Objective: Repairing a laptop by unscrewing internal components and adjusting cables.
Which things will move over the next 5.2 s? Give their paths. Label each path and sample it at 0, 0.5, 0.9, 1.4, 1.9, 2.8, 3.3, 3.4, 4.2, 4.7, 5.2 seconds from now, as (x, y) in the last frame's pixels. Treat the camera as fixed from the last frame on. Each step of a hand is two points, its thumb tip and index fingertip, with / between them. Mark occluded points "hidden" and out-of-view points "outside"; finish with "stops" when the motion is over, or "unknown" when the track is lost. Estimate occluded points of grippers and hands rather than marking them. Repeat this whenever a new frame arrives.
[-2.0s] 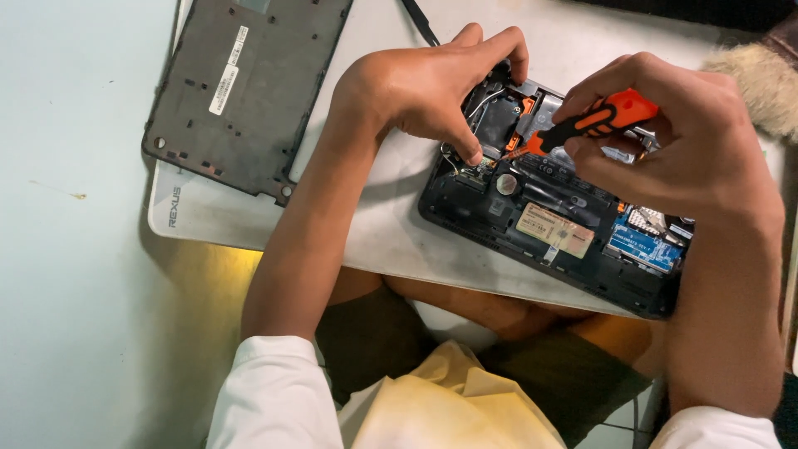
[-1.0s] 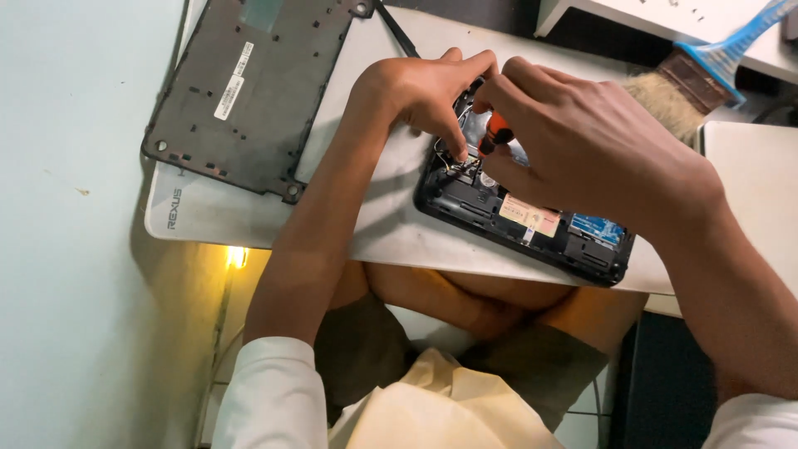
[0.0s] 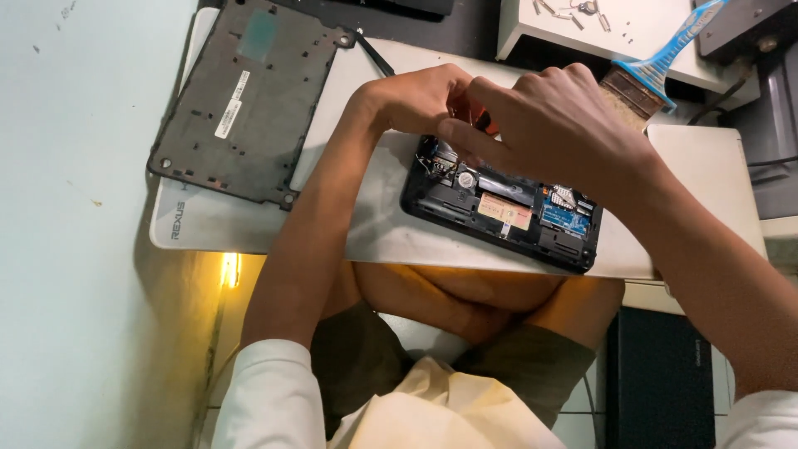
orange and black screwdriver: (481, 121) (492, 124) (491, 123) (488, 120) (479, 129) (470, 138) (465, 140) (466, 135) (527, 68) (529, 73) (744, 35)
left hand: (471, 154)/(471, 132) (464, 157)/(467, 147) (465, 158)/(474, 145) (470, 165)/(474, 142) (459, 163)/(465, 144) (465, 114)/(477, 108) (445, 68)/(454, 71) (423, 29)/(431, 40) (433, 21)/(422, 39) (416, 19)/(404, 37) (419, 21)/(410, 38)
right hand: (443, 133)/(488, 106) (469, 128)/(473, 105) (474, 113)/(517, 114) (453, 108)/(523, 124) (471, 149)/(502, 109) (484, 146)/(478, 133) (472, 149)/(468, 135) (466, 149)/(470, 132) (526, 75)/(525, 58) (528, 83)/(529, 65) (744, 25)/(752, 22)

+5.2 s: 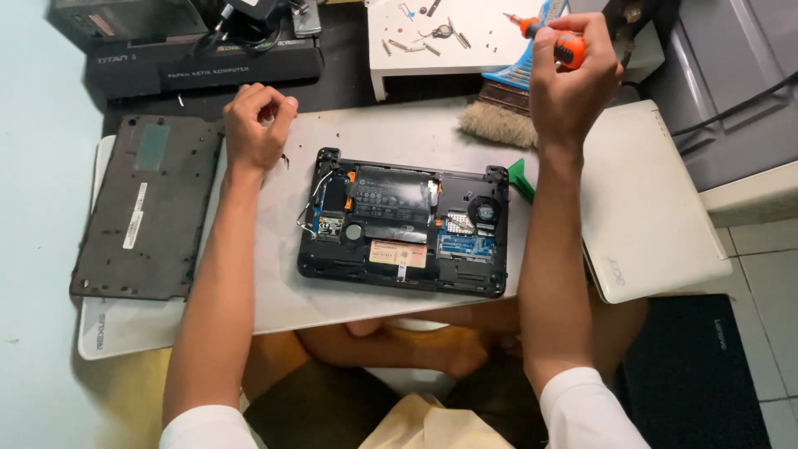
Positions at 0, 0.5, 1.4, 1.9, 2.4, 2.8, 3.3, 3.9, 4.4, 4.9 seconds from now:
orange and black screwdriver: (551, 40) (535, 48) (522, 63) (441, 84) (408, 107) (407, 109) (401, 114) (398, 121) (396, 120) (354, 182)
left hand: (292, 102)/(291, 116) (290, 105)/(291, 125) (291, 100)/(294, 122) (354, 126)/(355, 128) (353, 128)/(352, 125) (351, 127)/(348, 124) (351, 130)/(350, 127) (350, 133)/(350, 131) (349, 133)/(349, 127) (329, 126)/(320, 134)
right hand: (546, 32)/(553, 27) (534, 43)/(539, 39) (518, 59)/(523, 57) (451, 90)/(445, 70) (416, 114)/(408, 98) (412, 117)/(406, 99) (409, 122)/(400, 105) (405, 132)/(390, 116) (395, 124)/(403, 89) (362, 198)/(348, 175)

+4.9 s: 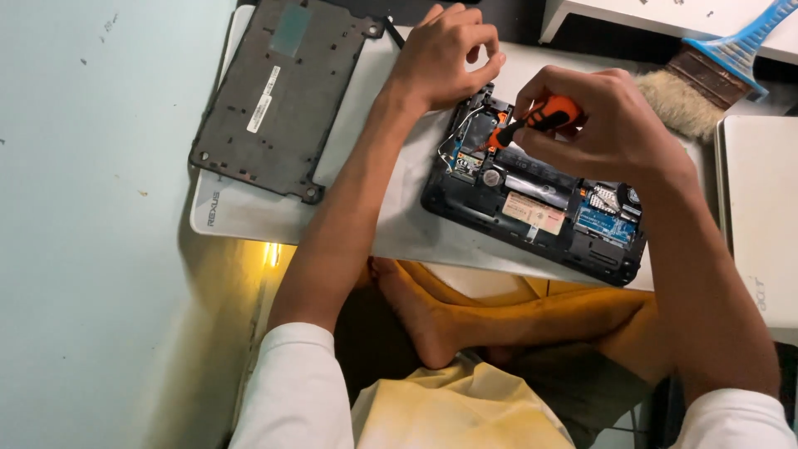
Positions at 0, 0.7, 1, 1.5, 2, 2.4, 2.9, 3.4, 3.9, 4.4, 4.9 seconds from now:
orange and black screwdriver: (529, 123) (505, 126) (504, 126) (604, 58) (606, 61) (610, 61) (607, 60) (604, 59) (591, 66) (596, 64) (606, 79)
left hand: (501, 54)/(486, 60) (506, 50)/(495, 56) (507, 47)/(496, 55) (519, 68)/(517, 76) (534, 67)/(529, 64) (536, 62)/(538, 58) (538, 64)/(538, 61) (535, 61)/(533, 59) (531, 60)/(524, 61) (531, 57)/(524, 56) (524, 34)/(521, 30)
right hand: (530, 144)/(526, 115) (508, 138)/(503, 111) (508, 141)/(501, 110) (608, 67)/(616, 38) (609, 75)/(623, 47) (604, 76)/(624, 49) (599, 74)/(617, 49) (601, 75)/(613, 52) (590, 84)/(598, 60) (588, 77)/(601, 48) (593, 85)/(601, 73)

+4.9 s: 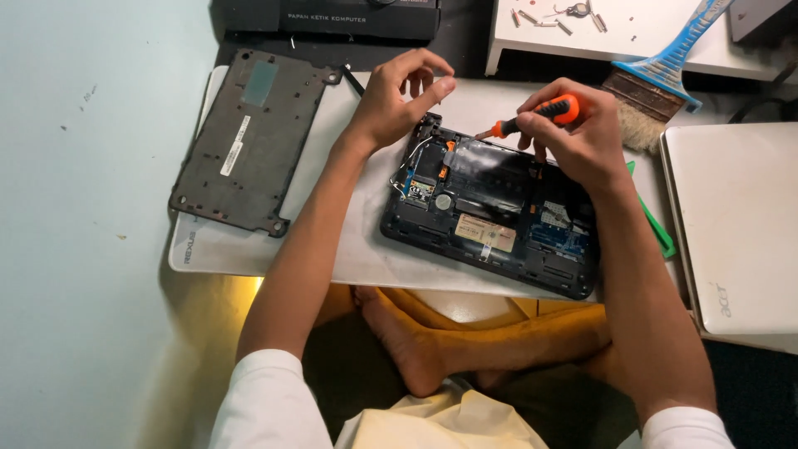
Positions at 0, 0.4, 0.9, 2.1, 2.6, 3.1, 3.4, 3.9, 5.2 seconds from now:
orange and black screwdriver: (530, 118) (479, 152) (454, 155) (431, 151) (426, 140) (421, 129) (425, 135) (391, 170) (422, 153)
left hand: (450, 86)/(449, 84) (462, 115)/(455, 112) (457, 110)/(450, 109) (439, 167)/(417, 107) (437, 175)/(425, 156) (433, 170)/(431, 156) (434, 176)/(432, 160) (418, 185)/(434, 168) (435, 174)/(422, 165)
right hand: (518, 124)/(525, 113) (472, 165)/(471, 149) (453, 168)/(448, 146) (413, 109)/(430, 88) (395, 141)/(469, 144) (409, 124)/(441, 115) (420, 148)/(444, 120) (413, 185)/(381, 120) (435, 152)/(443, 132)

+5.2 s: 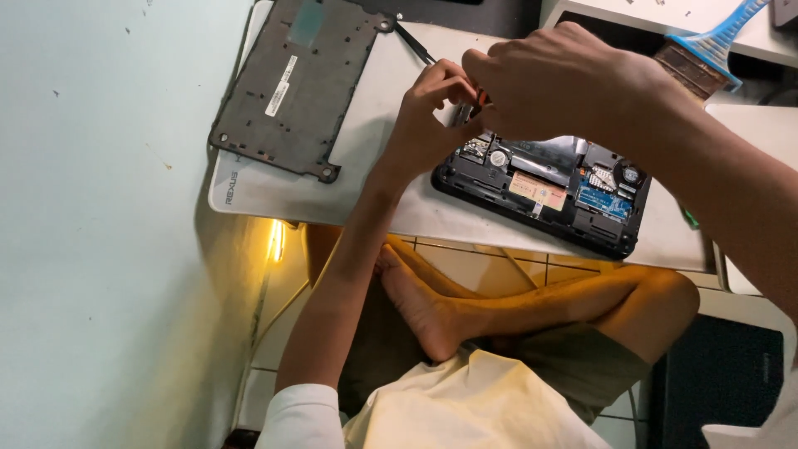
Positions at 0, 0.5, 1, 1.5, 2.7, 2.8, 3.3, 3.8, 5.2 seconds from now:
orange and black screwdriver: (479, 102) (487, 111) (482, 117) hidden (614, 54) (618, 67) (607, 77) (612, 77) (612, 64)
left hand: (492, 125)/(481, 114) (463, 114)/(478, 108) (464, 114)/(477, 111) (466, 109)/(476, 101) (488, 107)/(489, 113) (527, 146)/(524, 137) unknown
right hand: (495, 102)/(503, 82) (503, 115)/(514, 119) (499, 119)/(510, 113) (491, 116)/(501, 120) (588, 57)/(600, 35) (599, 66)/(611, 47) (587, 71)/(607, 63) (590, 66)/(611, 63) (593, 59)/(610, 49)

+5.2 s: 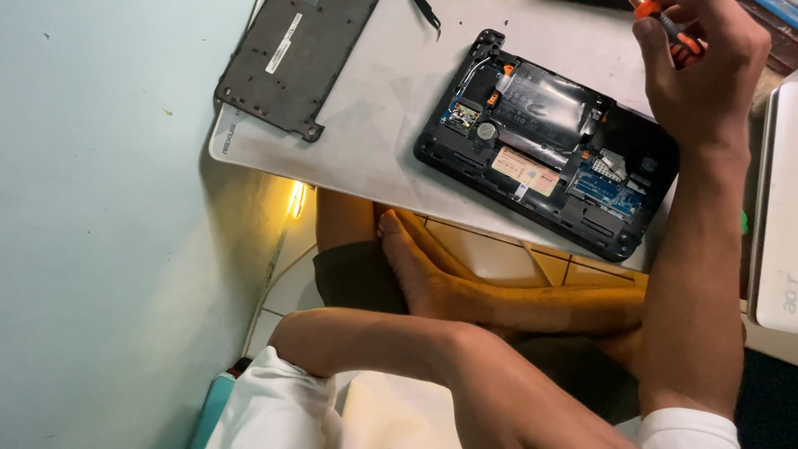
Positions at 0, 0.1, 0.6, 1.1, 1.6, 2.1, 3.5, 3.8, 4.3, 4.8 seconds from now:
orange and black screwdriver: (666, 24) (664, 26) (661, 25) (614, 43) (596, 37) (596, 54) (583, 59) (586, 31) outside (620, 5)
right hand: (644, 19)/(663, 4) (643, 20)/(661, 0) (639, 25)/outside (604, 57)/(608, 25) (581, 50)/(586, 23) (578, 57)/(596, 43) (589, 58)/(596, 39) (526, 56)/(523, 34) (461, 116)/(450, 96) (634, 17)/outside

